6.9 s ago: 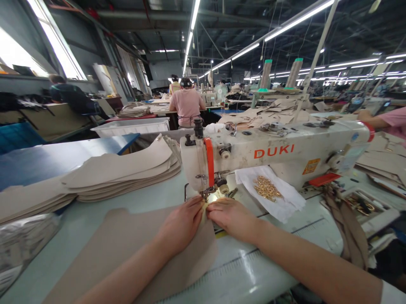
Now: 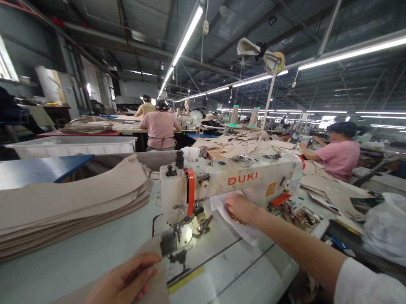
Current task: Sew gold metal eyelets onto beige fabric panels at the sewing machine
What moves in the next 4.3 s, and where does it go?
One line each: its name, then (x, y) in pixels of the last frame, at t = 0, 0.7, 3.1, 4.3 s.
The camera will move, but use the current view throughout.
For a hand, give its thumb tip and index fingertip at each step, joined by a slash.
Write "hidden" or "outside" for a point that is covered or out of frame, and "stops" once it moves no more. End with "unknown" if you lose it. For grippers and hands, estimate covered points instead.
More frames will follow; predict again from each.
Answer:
small beige fabric strip: (157, 261) (159, 277) (156, 277) (156, 283)
gold metal eyelet: hidden (170, 265) hidden (161, 279)
left hand: (154, 271)/(160, 267) (154, 283)/(159, 288) (157, 284)/(147, 295) (160, 285)/(150, 284)
right hand: (223, 207)/(224, 204) (180, 277)/(171, 273) (150, 292)/(161, 274) (166, 279)/(167, 276)

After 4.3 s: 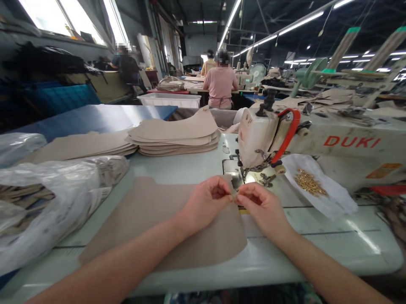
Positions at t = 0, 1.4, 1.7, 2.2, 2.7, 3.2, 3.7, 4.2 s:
beige fabric panel: (165, 218) (165, 218) (165, 218) (177, 212) (182, 221) (190, 223) (189, 217) (189, 210)
small beige fabric strip: (232, 197) (232, 196) (234, 195) (239, 192) (232, 191) (238, 188) (237, 193) (238, 195)
gold metal eyelet: (235, 196) (234, 195) (236, 194) (234, 191) (229, 191) hidden hidden hidden
left hand: (235, 199)/(229, 195) (230, 197)/(232, 202) (229, 195)/(233, 198) (221, 195)/(226, 187) (224, 196)/(230, 192) (235, 193)/(238, 203) stops
right hand: (239, 197)/(238, 196) (239, 198)/(234, 200) (241, 199)/(236, 201) (243, 196)/(242, 196) (234, 195)/(240, 196) (237, 194)/(240, 195) (259, 225)/(251, 222) (242, 218)/(240, 216)

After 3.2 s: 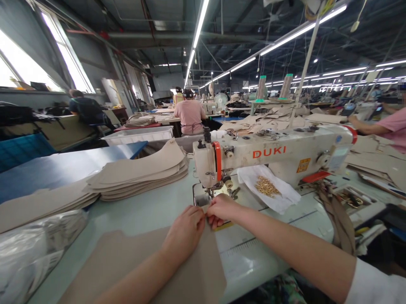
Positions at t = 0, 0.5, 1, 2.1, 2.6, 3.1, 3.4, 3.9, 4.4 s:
beige fabric panel: (151, 262) (151, 256) (151, 249) (155, 244) (150, 248) (164, 229) (167, 221) (168, 218) (166, 227)
small beige fabric strip: (206, 211) (206, 216) (206, 218) (208, 218) (207, 216) (212, 204) (212, 199) (212, 198) (212, 202)
left hand: (202, 217)/(207, 226) (201, 218)/(205, 225) (203, 217)/(205, 224) (207, 216)/(209, 223) (204, 219)/(210, 222) (211, 207)/(215, 209) (211, 201)/(215, 203) (210, 199)/(215, 202) (209, 203)/(215, 201)
right hand: (207, 217)/(208, 218) (226, 242)/(220, 241) (212, 240)/(211, 239) (212, 241)/(210, 237) (212, 234)/(208, 230) (216, 221)/(214, 219) (217, 214)/(214, 213) (217, 212)/(213, 210) (216, 217)/(214, 215)

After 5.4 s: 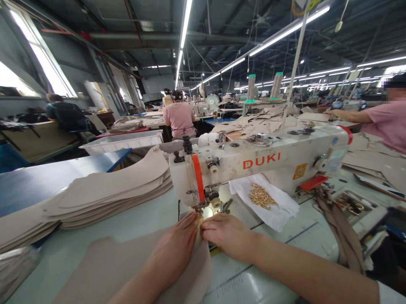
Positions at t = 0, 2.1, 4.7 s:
beige fabric panel: (134, 267) (21, 241) hidden
left hand: (195, 231)/(203, 221) outside/(8, 240) outside
right hand: (206, 242)/(206, 242) (196, 266)/(189, 262) outside

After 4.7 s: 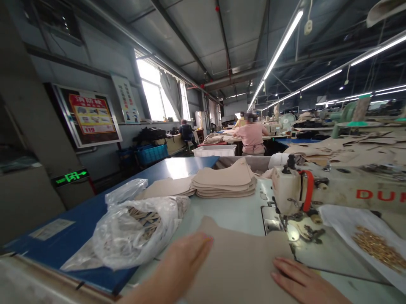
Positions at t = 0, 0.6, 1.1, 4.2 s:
beige fabric panel: (236, 266) (227, 266) (225, 267) (228, 239)
small beige fabric strip: hidden hidden (150, 213) (276, 233)
left hand: (207, 242)/(212, 245) (159, 218)/(158, 223) (150, 211)/(149, 215) (275, 236)/(275, 239)
right hand: (296, 298)/(270, 276) (288, 288)/(266, 275) (292, 296)/(264, 273) (392, 259)/(380, 259)

